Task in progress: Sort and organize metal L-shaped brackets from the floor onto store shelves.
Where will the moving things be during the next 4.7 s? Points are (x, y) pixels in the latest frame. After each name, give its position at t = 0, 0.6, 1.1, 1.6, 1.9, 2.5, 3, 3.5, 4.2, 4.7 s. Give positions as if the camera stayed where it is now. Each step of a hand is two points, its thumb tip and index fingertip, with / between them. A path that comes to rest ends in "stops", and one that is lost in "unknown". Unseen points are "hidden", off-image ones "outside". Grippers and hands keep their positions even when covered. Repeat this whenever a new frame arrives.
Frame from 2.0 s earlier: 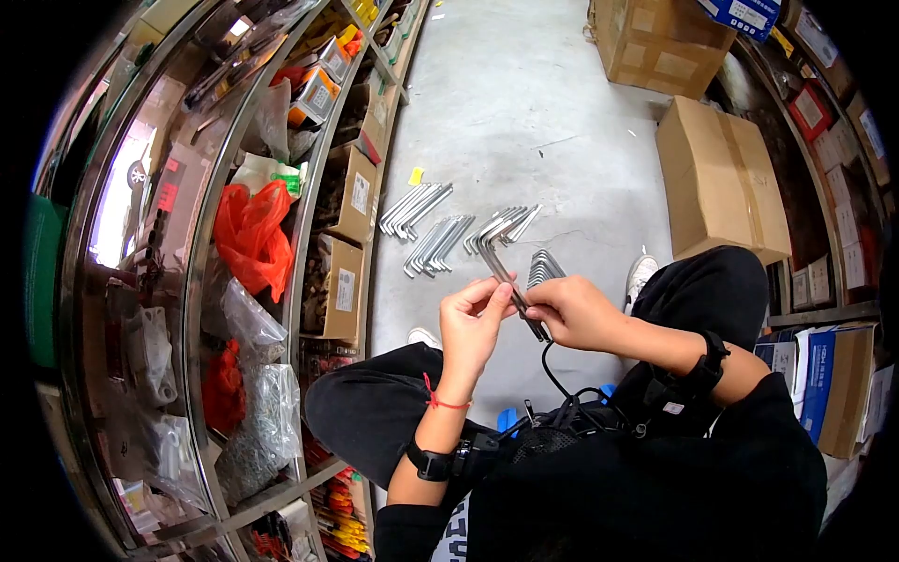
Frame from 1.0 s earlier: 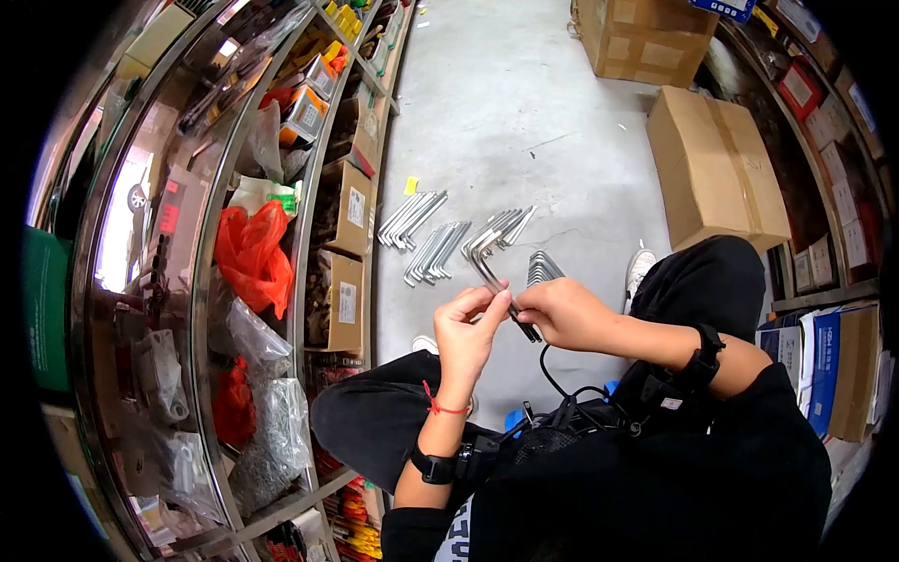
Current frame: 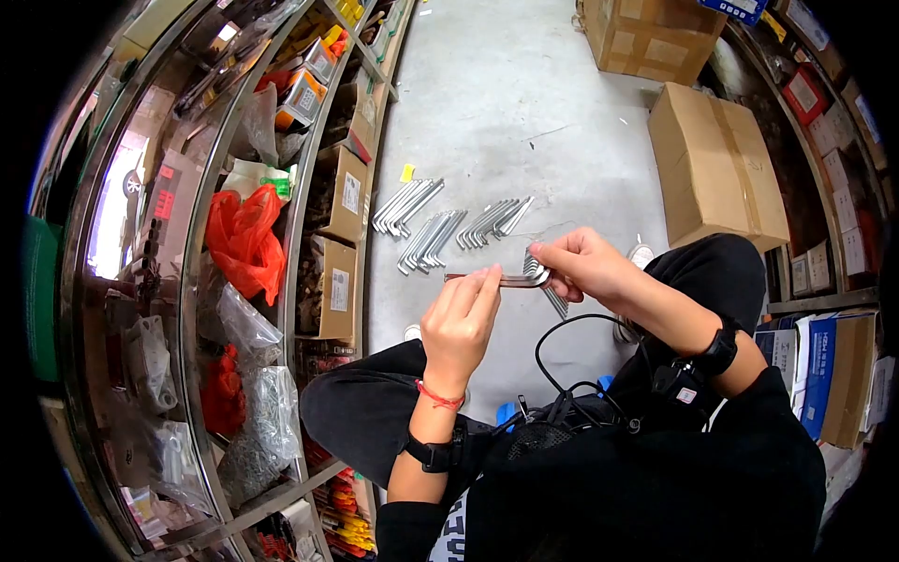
pair of steel L-shaped hex keys: (506, 281) (508, 281) (519, 311) (536, 347) (511, 307) (369, 296) (371, 303) (370, 299) (268, 288) (178, 166)
left hand: (492, 288)/(496, 268) (493, 286)/(496, 269) (527, 317)/(523, 301) (548, 338)/(546, 336) (511, 298)/(518, 305) (339, 293)/(364, 280) (335, 293)/(357, 281) (338, 295)/(358, 280) (294, 360)/(301, 343) (317, 331)/(318, 318)
right hand: (530, 247)/(548, 280) (526, 257)/(562, 294) (547, 314)/(572, 306) (557, 307)/(580, 299) (525, 299)/(536, 298) (425, 334)/(434, 340) (427, 323)/(432, 344) (426, 324)/(437, 350) (300, 296)/(330, 321) (198, 152)/(202, 163)

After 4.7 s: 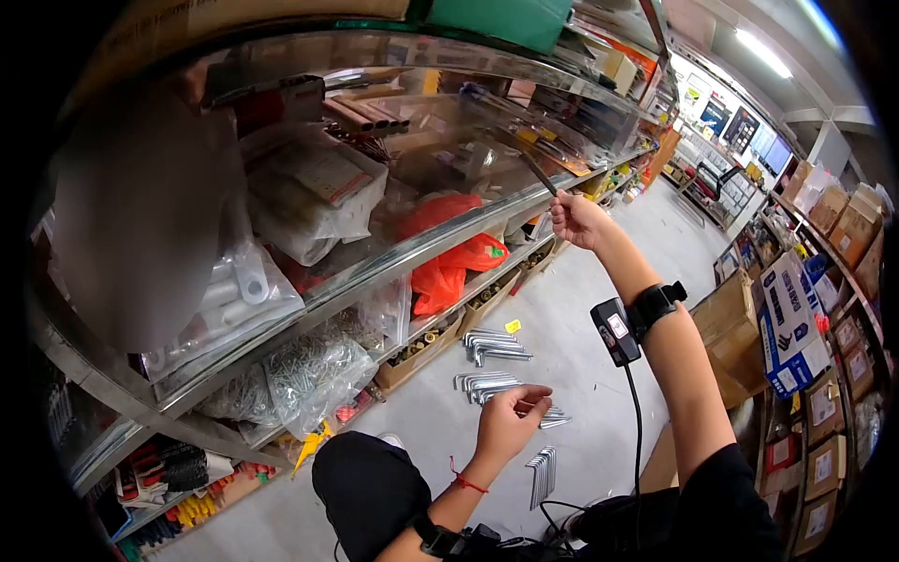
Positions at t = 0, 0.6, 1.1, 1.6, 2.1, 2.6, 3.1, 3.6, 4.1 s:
pair of steel L-shaped hex keys: (538, 171) (528, 181) (530, 179) (527, 178) (519, 172) (523, 173) (523, 177) stops
left hand: (548, 402)/(547, 394) (575, 393)/(575, 388) (572, 395)/(573, 387) (572, 396)/(573, 390) (571, 395)/(571, 390) stops
right hand: (556, 190)/(557, 203) (546, 193)/(544, 204) (552, 195)/(548, 198) (545, 189)/(542, 193) (537, 194)/(540, 186) (544, 194)/(543, 186) (542, 199)/(544, 189) (540, 199)/(544, 185) (545, 209)/(546, 193)

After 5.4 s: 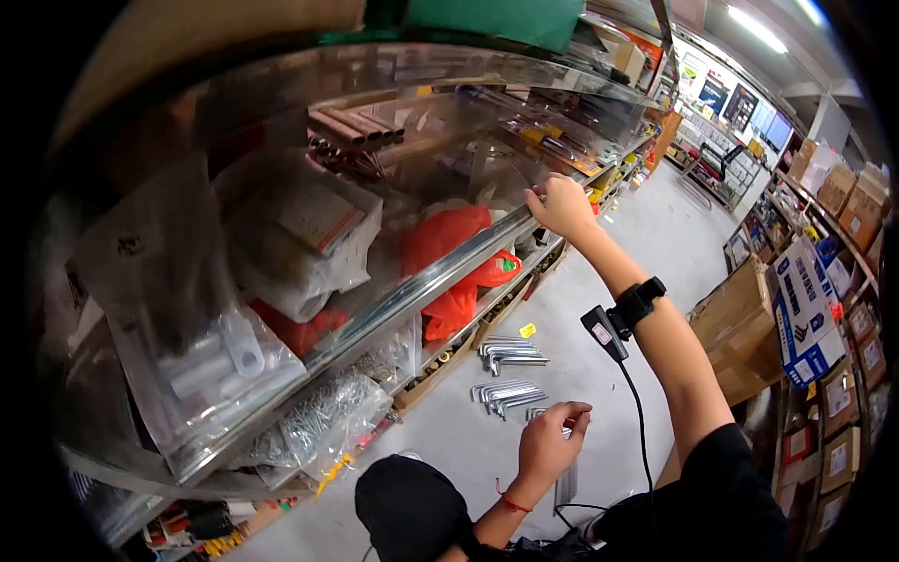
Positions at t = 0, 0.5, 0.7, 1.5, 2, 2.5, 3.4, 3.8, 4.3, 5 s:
pair of steel L-shaped hex keys: (523, 180) (515, 151) (517, 147) (513, 145) (513, 143) (508, 142) (514, 139) (512, 140) hidden hidden
left hand: (587, 417)/(587, 407) (583, 407)/(583, 399) (581, 404)/(582, 398) (578, 401)/(580, 395) (575, 400)/(576, 394) (573, 399)/(575, 392) (576, 399)/(578, 392) (574, 399)/(576, 392) (573, 398)/(574, 390) (550, 406)/(552, 382)
right hand: (530, 195)/(545, 199) (526, 175)/(531, 174) (525, 175)/(534, 172) (519, 166)/(533, 163) (512, 171)/(524, 171) (501, 161)/(520, 162) (502, 162)/(524, 161) (507, 159)/(521, 163) (504, 163)/(515, 162) (609, 373)/(611, 370)

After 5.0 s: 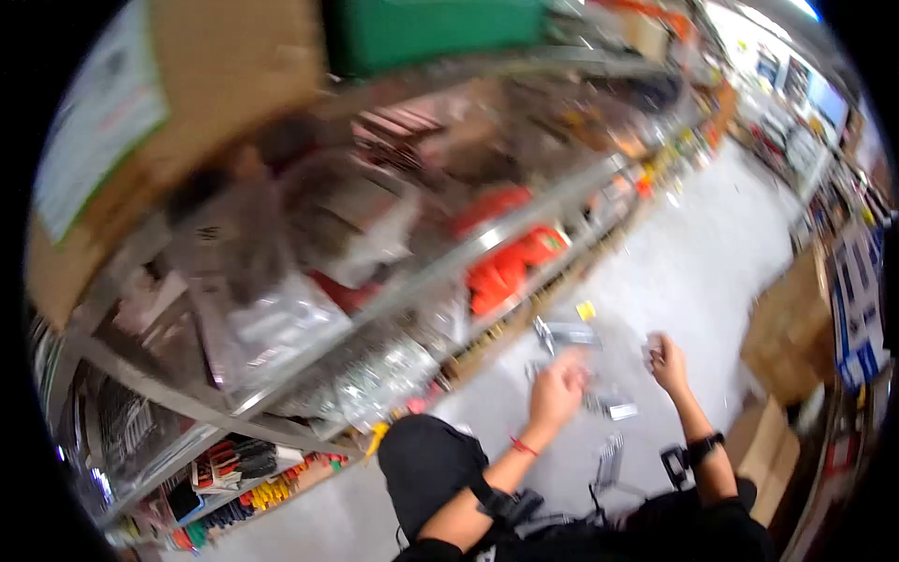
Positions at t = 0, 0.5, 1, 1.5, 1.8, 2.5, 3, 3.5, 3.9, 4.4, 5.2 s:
steel L-shaped hex key: hidden (616, 460) (616, 460) (623, 456) (619, 456) (620, 458) (618, 459) (618, 459) (619, 457) (646, 417) (653, 408)
steel L-shaped hex key: hidden (613, 460) (613, 460) (613, 460) (613, 460) (613, 460) (613, 460) (615, 458) (617, 457) (645, 417) (623, 431)
left hand: (578, 376)/(581, 352) (566, 402)/(571, 387) (578, 396)/(580, 388) (577, 398)/(578, 391) (576, 399)/(578, 392) (584, 398)/(584, 392) (587, 400)/(589, 394) (589, 401)/(591, 395) (595, 399)/(599, 393) (641, 414)/(635, 404) (634, 424)/(630, 426)
right hand: (649, 351)/(651, 348) (611, 481)/(615, 479) (614, 466)/(617, 467) (627, 456)/(631, 456) (625, 455)/(626, 454) (619, 460)/(626, 458) (616, 461)/(623, 460) (616, 463)/(622, 460) (617, 462)/(622, 461) (649, 439)/(645, 435) (652, 430)/(650, 433)

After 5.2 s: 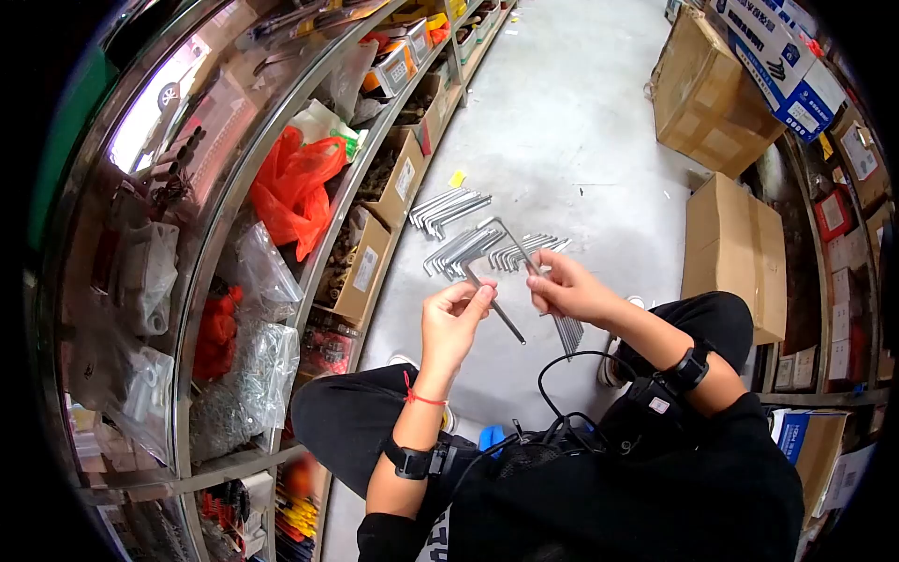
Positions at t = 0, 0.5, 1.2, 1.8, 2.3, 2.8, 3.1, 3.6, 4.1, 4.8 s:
steel L-shaped hex key: (523, 253) (523, 255) (519, 249) (527, 233) (502, 258) (490, 296) (499, 303) (498, 308) (498, 310) (509, 296)
left hand: (489, 289)/(492, 292) (472, 279)/(479, 280) (468, 281)/(478, 278) (463, 284)/(471, 279) (462, 283)/(470, 278) (474, 290)/(479, 287) (481, 290)/(484, 285) (480, 289)/(487, 295) (489, 293)/(493, 298) (499, 304)/(497, 301)
right hand: (528, 283)/(531, 287) (536, 263)/(535, 278) (532, 262)/(531, 278) (532, 263)/(531, 273) (515, 281)/(511, 279) (502, 314)/(503, 306) (500, 323)/(504, 310) (499, 331)/(505, 316) (501, 328)/(507, 314) (514, 281)/(525, 289)

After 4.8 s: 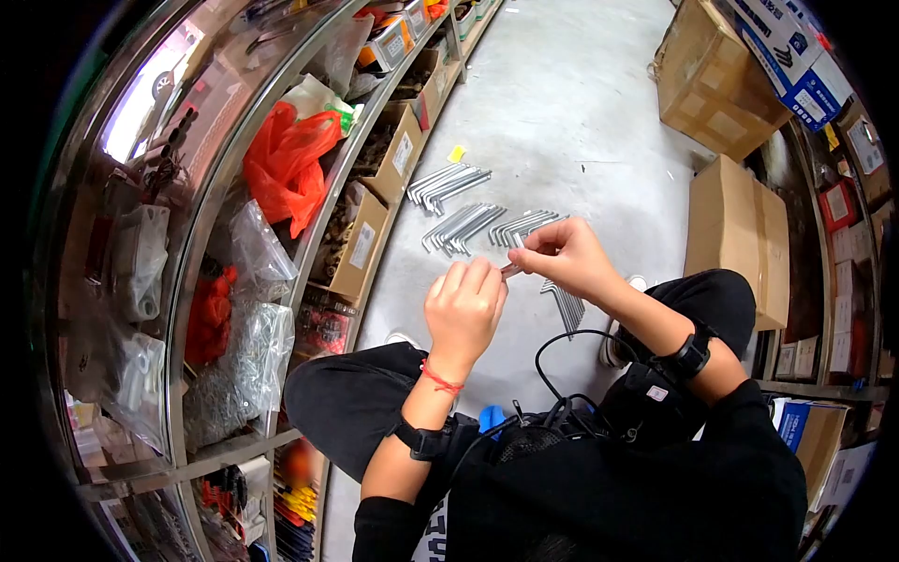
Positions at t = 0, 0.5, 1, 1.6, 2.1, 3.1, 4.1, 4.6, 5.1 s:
steel L-shaped hex key: (510, 270) (519, 291) (499, 288) (465, 280) (457, 289) (258, 58) hidden hidden hidden
steel L-shaped hex key: (507, 273) (516, 294) (496, 289) (462, 284) (453, 292) (258, 60) hidden hidden hidden
left hand: (499, 279)/(497, 274) (532, 298)/(527, 280) (490, 267)/(486, 260) (429, 257)/(437, 255) (414, 257)/(426, 260) (409, 236)/(416, 222) (393, 209)/(407, 197) stops
right hand: (515, 254)/(526, 263) (532, 303)/(541, 284) (516, 306)/(512, 273) (501, 318)/(495, 322) (495, 322)/(491, 330) (278, 50)/(278, 58) (281, 36)/(282, 41) (276, 39)/(281, 28) (272, 43)/(274, 27)

